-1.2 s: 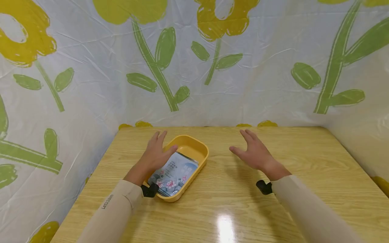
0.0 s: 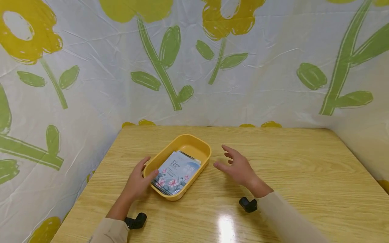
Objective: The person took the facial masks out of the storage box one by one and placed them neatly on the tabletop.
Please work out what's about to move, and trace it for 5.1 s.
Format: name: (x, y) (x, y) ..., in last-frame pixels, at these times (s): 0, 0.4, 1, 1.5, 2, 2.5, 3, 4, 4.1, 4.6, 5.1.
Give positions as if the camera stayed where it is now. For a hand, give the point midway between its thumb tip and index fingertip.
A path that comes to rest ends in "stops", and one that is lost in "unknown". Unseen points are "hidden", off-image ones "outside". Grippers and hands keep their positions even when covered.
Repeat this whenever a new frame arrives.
left hand: (160, 163) (164, 169) (162, 170) (162, 173) stops
right hand: (225, 154) (221, 157) (209, 156) (198, 158) (189, 165) (190, 166) (188, 167) (184, 162) (185, 165) (188, 170) (191, 160)

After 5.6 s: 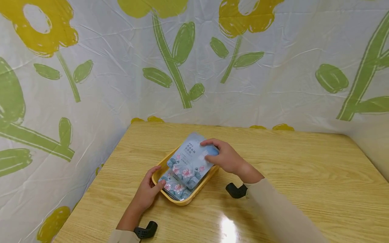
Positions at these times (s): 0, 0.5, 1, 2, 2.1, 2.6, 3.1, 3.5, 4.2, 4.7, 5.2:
blue floral facial mask packet: (193, 161) (210, 153) (231, 147) (243, 144) (243, 147) (240, 150) (237, 149) (236, 147) (235, 143) (236, 146) (235, 146)
left hand: (170, 173) (170, 173) (170, 173) (161, 175) stops
right hand: (210, 151) (227, 143) (249, 137) (261, 135) (261, 137) (255, 139) (251, 137) (250, 136) (253, 133) (252, 134) (249, 133)

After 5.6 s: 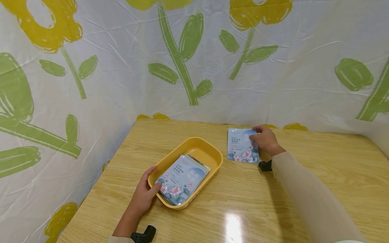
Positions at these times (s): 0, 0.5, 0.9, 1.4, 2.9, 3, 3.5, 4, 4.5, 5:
right hand: (258, 133) (259, 133) (258, 132) (261, 130) (203, 155) (200, 157) (196, 169) (196, 168) (194, 168) (192, 167)

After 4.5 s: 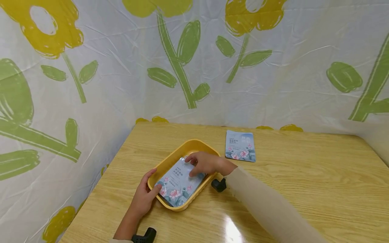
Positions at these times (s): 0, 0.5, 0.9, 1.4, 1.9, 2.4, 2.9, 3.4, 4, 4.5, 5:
blue floral facial mask packet: (181, 182) (180, 182) (180, 182) (180, 182) (180, 182) (181, 183) (180, 184) (181, 184) (180, 181) (183, 179) (203, 163)
right hand: (193, 169) (191, 168) (190, 168) (189, 166) (188, 165) (189, 165) (189, 167) (191, 169) (186, 177) (192, 174) (213, 157)

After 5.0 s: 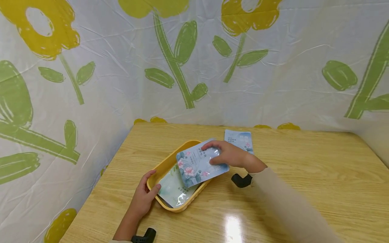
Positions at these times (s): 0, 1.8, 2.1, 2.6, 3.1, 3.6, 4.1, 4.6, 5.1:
blue floral facial mask packet: (202, 163) (278, 145) (280, 147) (279, 146) (280, 148) (279, 148) stops
right hand: (212, 156) (290, 143) (292, 144) (294, 144) (295, 145) stops

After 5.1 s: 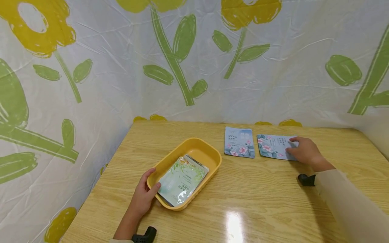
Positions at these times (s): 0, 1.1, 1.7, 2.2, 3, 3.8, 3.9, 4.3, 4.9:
right hand: (296, 145) (268, 137) (234, 144) (211, 152) (195, 163) (194, 169) stops

